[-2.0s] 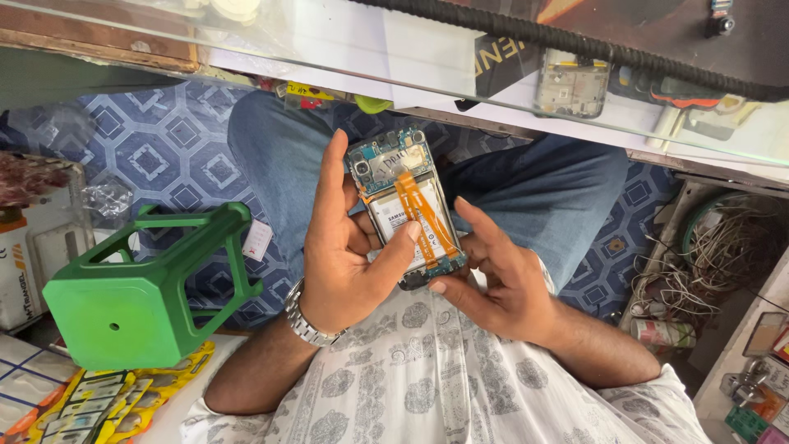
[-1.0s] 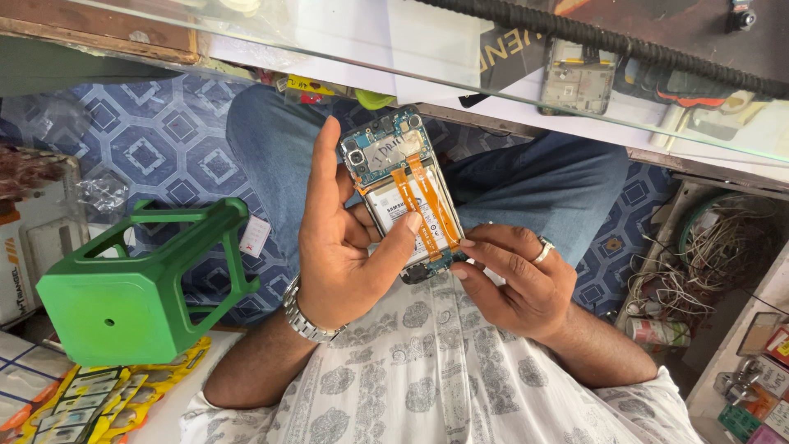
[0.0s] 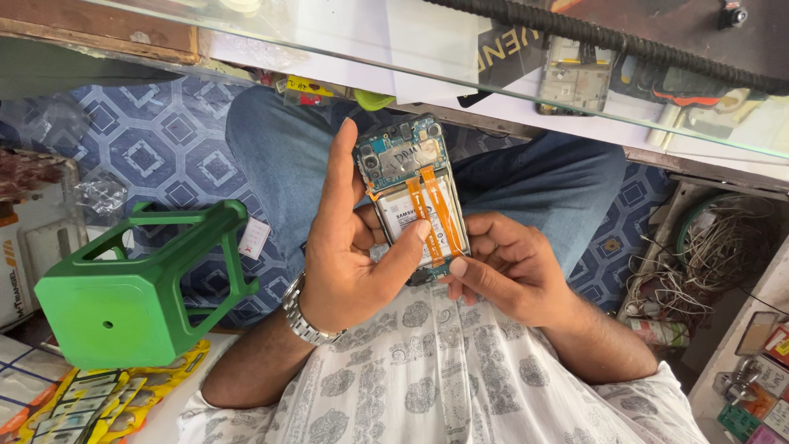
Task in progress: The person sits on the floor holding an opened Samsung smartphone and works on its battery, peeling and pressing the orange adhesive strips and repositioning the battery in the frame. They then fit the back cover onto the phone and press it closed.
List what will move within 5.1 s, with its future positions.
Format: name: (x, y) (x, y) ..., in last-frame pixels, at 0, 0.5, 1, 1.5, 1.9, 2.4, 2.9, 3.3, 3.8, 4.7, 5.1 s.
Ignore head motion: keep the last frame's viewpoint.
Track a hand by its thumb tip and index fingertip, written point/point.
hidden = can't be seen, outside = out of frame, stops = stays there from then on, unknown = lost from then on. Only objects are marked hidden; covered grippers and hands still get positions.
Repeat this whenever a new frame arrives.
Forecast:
opened Samsung smartphone: (412, 199) (415, 206) (421, 218) (432, 234) (432, 237) (434, 232) stops
left hand: (415, 227)/(345, 125) (424, 241)/(344, 125) (433, 243)/(361, 137) (411, 239)/(389, 158) (416, 233)/(396, 164) (420, 224)/(405, 160) (422, 236)/(396, 146) (422, 226)/(405, 151) (424, 218)/(411, 148) (425, 221)/(415, 156) (426, 214)/(414, 156)
right hand: (466, 263)/(450, 236) (467, 273)/(455, 241) (462, 290)/(455, 259) (460, 288)/(463, 271) (454, 295)/(463, 271) (453, 288)/(461, 267) (460, 282)/(455, 263) (456, 284)/(459, 261) (455, 280)/(460, 261) (456, 281)/(460, 264) (451, 277)/(454, 258)

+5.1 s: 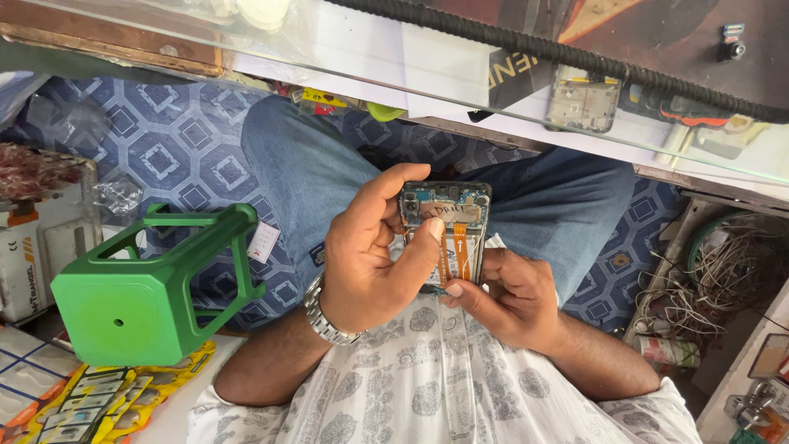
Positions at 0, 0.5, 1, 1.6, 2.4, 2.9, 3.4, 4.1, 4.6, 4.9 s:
opened Samsung smartphone: (445, 238) (438, 239) (436, 234) (435, 231) (428, 231) (439, 235) (442, 238) (438, 265) stops
left hand: (434, 225)/(424, 168) (442, 234)/(422, 159) (445, 229)/(421, 151) (448, 227)/(422, 154) (425, 254)/(382, 149) (439, 263)/(394, 159) (440, 266)/(396, 163) (434, 268)/(421, 204) (429, 256)/(424, 206) (435, 259)/(428, 210)
right hand: (457, 288)/(461, 269) (455, 296)/(459, 278) (450, 293)/(456, 267) (446, 286)/(455, 263) (466, 279)/(445, 262) (476, 244)/(486, 233) (485, 242)/(489, 238) (481, 267)/(481, 267) (474, 272)/(480, 269) (472, 274)/(475, 270)

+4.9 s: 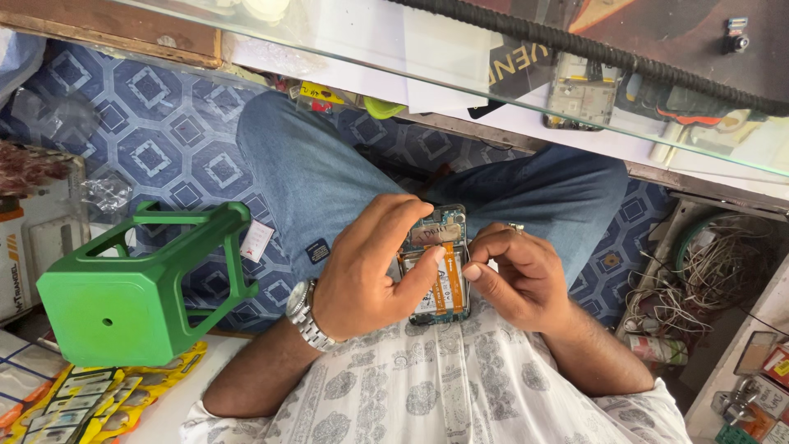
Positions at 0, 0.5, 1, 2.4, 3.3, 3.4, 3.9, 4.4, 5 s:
opened Samsung smartphone: (438, 264) (440, 267) (441, 265) (441, 266) (432, 248) (437, 246) (427, 238) (414, 208) (417, 206)
left hand: (434, 255)/(427, 206) (443, 252)/(434, 215) (446, 249)/(450, 205) (432, 243)/(448, 201) (421, 210)/(412, 142) (411, 223)/(389, 134) (429, 270)/(384, 158) (424, 245)/(361, 129) (428, 242)/(364, 124)
right hand: (470, 270)/(473, 266) (464, 273)/(478, 265) (463, 271)/(474, 264) (474, 266)/(479, 259) (470, 263)/(455, 240) (473, 260)/(457, 236) (488, 258)/(461, 228) (471, 286)/(460, 231) (481, 275)/(462, 228)

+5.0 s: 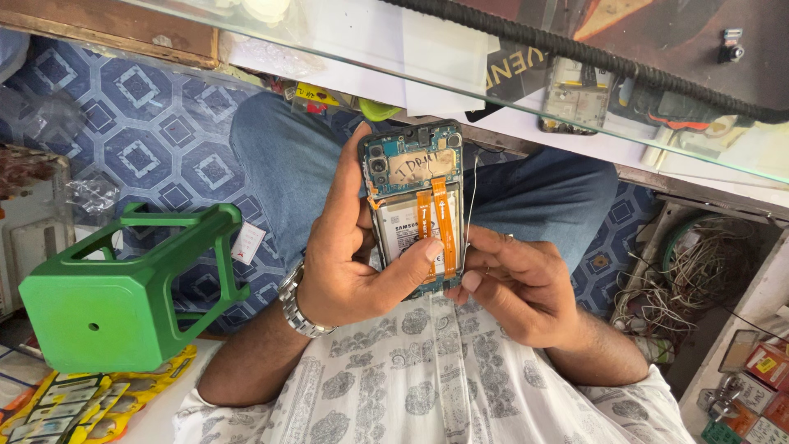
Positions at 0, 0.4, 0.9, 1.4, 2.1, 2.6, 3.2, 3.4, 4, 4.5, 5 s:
opened Samsung smartphone: (415, 208) (425, 206) (434, 208) (438, 214) (441, 217) (444, 216) (443, 216) (446, 222) (459, 245) (459, 253) (465, 258)
left hand: (427, 245)/(363, 127) (437, 287)/(366, 138) (445, 291)/(369, 147) (453, 293)/(375, 152) (450, 299)/(378, 153) (452, 296)/(381, 149) (451, 295)/(378, 149) (453, 302)/(382, 160) (457, 327)/(402, 183) (456, 334)/(409, 197) (459, 332)/(423, 203)
right hand: (477, 277)/(459, 230) (483, 273)/(471, 227) (487, 272)/(471, 237) (490, 262)/(477, 229) (496, 266)/(475, 236) (495, 270)/(479, 235) (494, 271)/(480, 230) (497, 266)/(486, 234) (519, 257)/(503, 213) (526, 248)/(520, 186) (527, 236)/(525, 189)

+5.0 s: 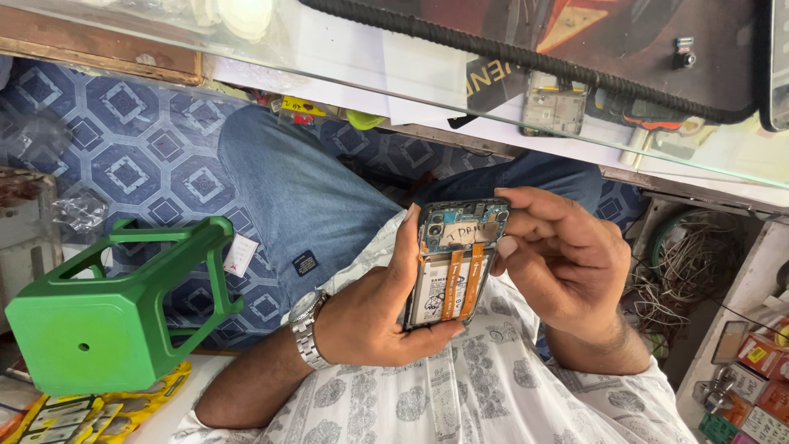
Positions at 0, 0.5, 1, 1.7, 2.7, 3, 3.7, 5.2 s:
opened Samsung smartphone: (454, 261) (457, 262) (460, 262) (459, 266) (455, 285) stops
left hand: (451, 335)/(410, 209) (453, 334)/(413, 213) (453, 337)/(416, 216) (454, 350)/(415, 219) (457, 315)/(408, 221) (460, 313)/(411, 222) (464, 306)/(418, 234) (461, 305)/(410, 225)
right hand: (513, 238)/(508, 192) (514, 239)/(514, 196) (516, 239)/(514, 195) (514, 244)/(514, 202) (507, 273)/(497, 236) (509, 273)/(501, 238) (512, 276)/(501, 240) (514, 266)/(508, 223)

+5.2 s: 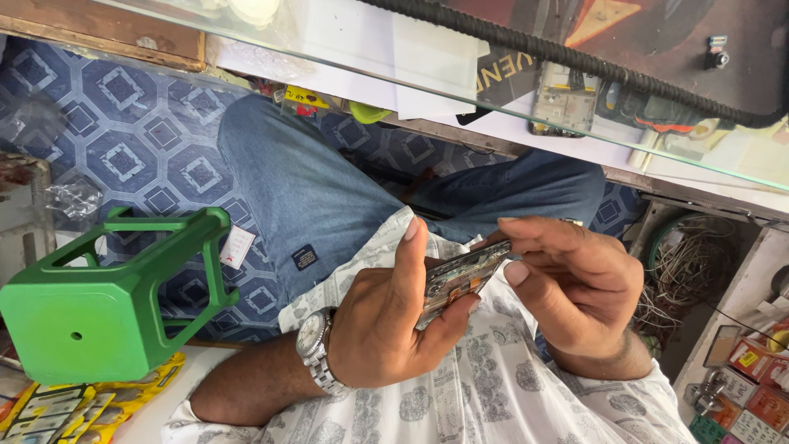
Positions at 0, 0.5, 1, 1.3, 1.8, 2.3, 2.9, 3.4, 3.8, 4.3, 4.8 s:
opened Samsung smartphone: (461, 280) (462, 280) (461, 279) (449, 269) (451, 278) (453, 277) (455, 277) (451, 277) (452, 276) (453, 274) (452, 267)
left hand: (465, 305)/(417, 223) (467, 304)/(425, 225) (464, 304)/(420, 222) (459, 301)/(403, 184) (420, 299)/(419, 214) (424, 289)/(433, 237) (425, 285)/(436, 253) (425, 276)/(431, 256) (424, 273)/(433, 252) (426, 268)/(434, 243) (428, 257)/(428, 246)
right hand: (519, 267)/(514, 223) (515, 256)/(519, 227) (514, 256)/(516, 228) (496, 264)/(485, 219) (475, 261)/(472, 259) (457, 279)/(447, 247) (460, 284)/(455, 250) (451, 285)/(451, 254) (453, 285)/(451, 253) (453, 284)/(454, 247) (447, 277)/(451, 243)

